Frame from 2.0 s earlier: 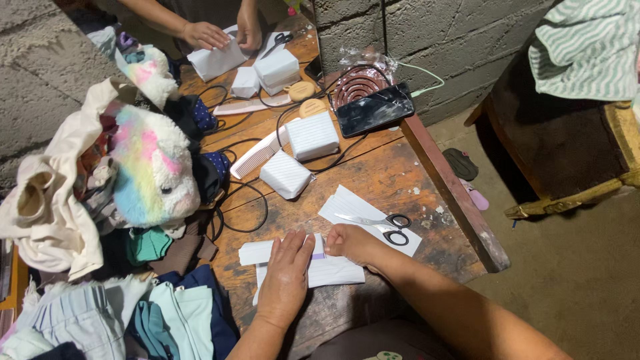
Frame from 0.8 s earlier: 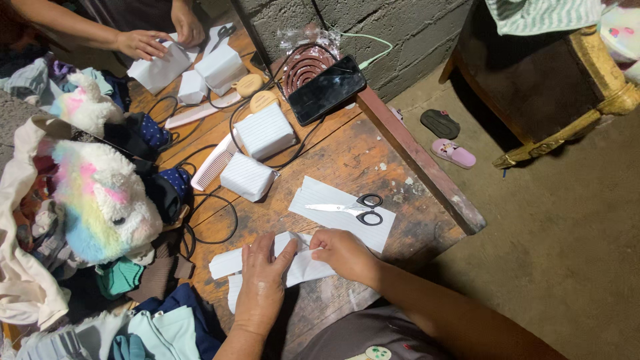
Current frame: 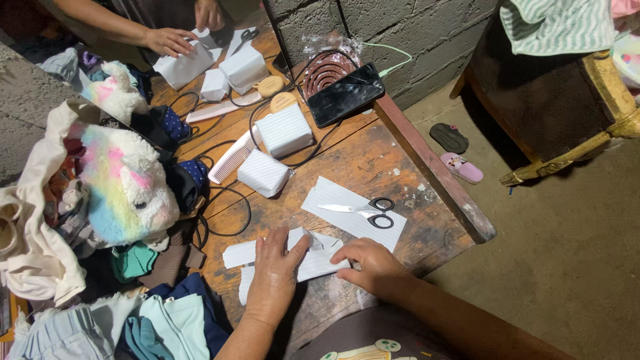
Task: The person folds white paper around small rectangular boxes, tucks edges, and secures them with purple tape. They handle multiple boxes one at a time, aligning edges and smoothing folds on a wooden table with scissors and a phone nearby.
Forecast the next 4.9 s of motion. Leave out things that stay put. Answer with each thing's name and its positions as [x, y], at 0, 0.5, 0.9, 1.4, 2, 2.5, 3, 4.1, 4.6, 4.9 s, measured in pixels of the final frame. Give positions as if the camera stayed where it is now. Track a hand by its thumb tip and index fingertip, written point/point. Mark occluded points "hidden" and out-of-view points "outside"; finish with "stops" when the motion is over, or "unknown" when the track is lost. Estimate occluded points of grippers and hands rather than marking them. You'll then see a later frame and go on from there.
right hand: [337, 279]/[332, 262] [331, 274]/[318, 265] [324, 269]/[320, 266] [319, 268]/[321, 268] [313, 250]/[318, 242] [312, 247]/[310, 247] [327, 274]/[309, 246] [326, 274]/[310, 252] [354, 253]/[332, 242] [346, 264]/[321, 243]

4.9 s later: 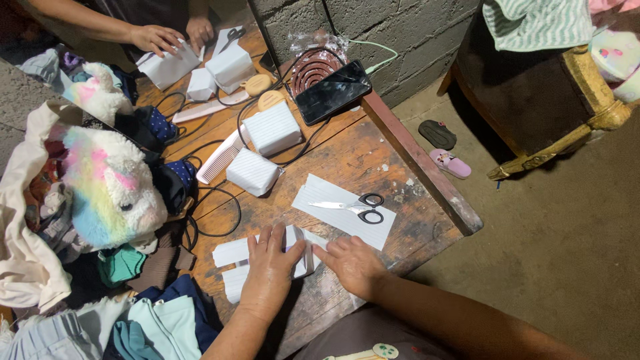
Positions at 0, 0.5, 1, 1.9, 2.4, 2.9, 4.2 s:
right hand: [340, 263]/[314, 243] [322, 267]/[302, 250] [340, 256]/[320, 247] [411, 203]/[400, 189] [396, 181]/[396, 177] [402, 185]/[391, 173] [367, 192]/[359, 203]

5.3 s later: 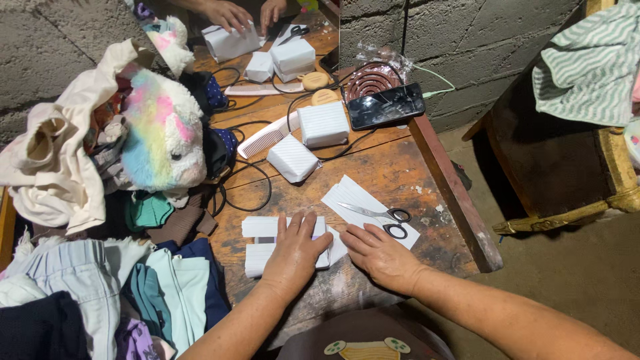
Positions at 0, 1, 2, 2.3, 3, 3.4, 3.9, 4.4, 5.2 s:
right hand: [362, 263]/[352, 250] [365, 247]/[358, 243] [372, 248]/[355, 241] [373, 247]/[357, 241] [373, 251]/[355, 244] [378, 241]/[362, 235] [378, 246]/[359, 239] [373, 249]/[356, 242] [369, 242]/[363, 237]

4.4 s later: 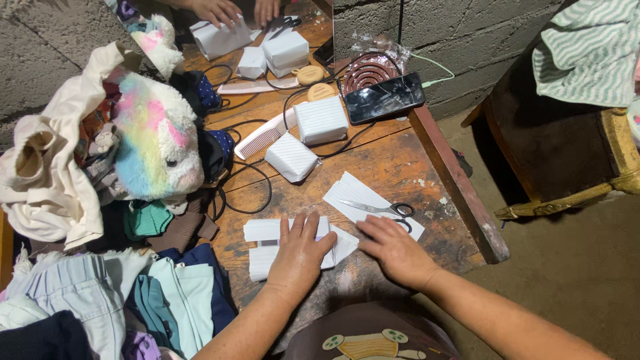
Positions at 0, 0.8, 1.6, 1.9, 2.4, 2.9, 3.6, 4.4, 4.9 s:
right hand: [376, 248]/[359, 242] [372, 241]/[366, 236] [378, 243]/[364, 242] [377, 259]/[362, 243] [372, 240]/[355, 234] [395, 262]/[397, 258] [343, 241]/[344, 219] [339, 241]/[348, 219] [335, 241]/[337, 233]

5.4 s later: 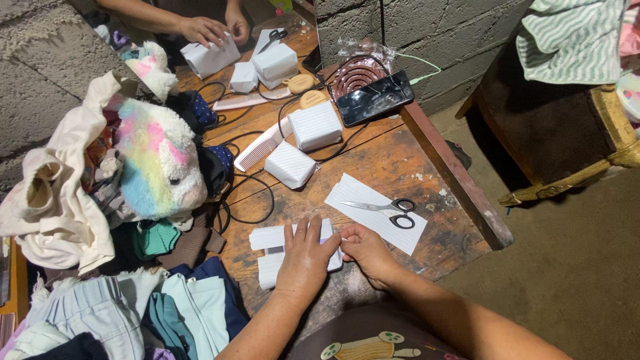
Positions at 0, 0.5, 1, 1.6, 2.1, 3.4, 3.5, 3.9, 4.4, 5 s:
purple box partly wrapped in white paper: [298, 251] [297, 251] [301, 248] [312, 247] [312, 246] [315, 244] [315, 244] [310, 248] [308, 249] [319, 245]
left hand: [323, 251]/[337, 235] [325, 252]/[336, 237] [325, 250]/[339, 236] [320, 253]/[337, 238] [317, 252]/[334, 237] [315, 250]/[318, 230] [311, 251]/[313, 229] [295, 267]/[265, 247] [301, 266]/[274, 247] [310, 262]/[298, 222]
right hand: [340, 244]/[339, 239] [349, 243]/[344, 236] [356, 271]/[342, 241] [425, 215]/[423, 213] [372, 254]/[366, 224] [375, 231]/[351, 234] [373, 232]/[350, 232] [371, 233]/[351, 232] [368, 232]/[353, 229] [371, 230]/[354, 226]

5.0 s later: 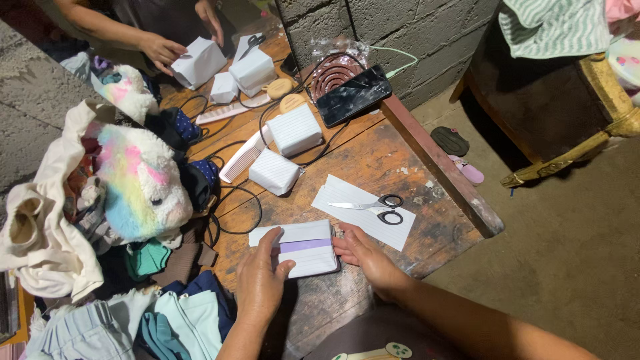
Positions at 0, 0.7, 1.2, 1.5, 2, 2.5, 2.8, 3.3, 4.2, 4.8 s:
left hand: [293, 266]/[278, 228] [286, 267]/[270, 237] [289, 269]/[269, 233] [281, 267]/[261, 239] [335, 272]/[333, 266] [379, 282]/[376, 276] [380, 287]/[374, 282] [382, 287]/[376, 283] [371, 250]/[369, 244] [359, 254]/[359, 245]
right hand: [351, 229]/[339, 226] [358, 234]/[344, 226] [375, 215]/[348, 225] [389, 218]/[365, 225] [394, 223]/[381, 225] [429, 213]/[423, 211] [417, 230]/[415, 216] [400, 197]/[396, 199] [378, 199]/[373, 206] [352, 221]/[347, 226]

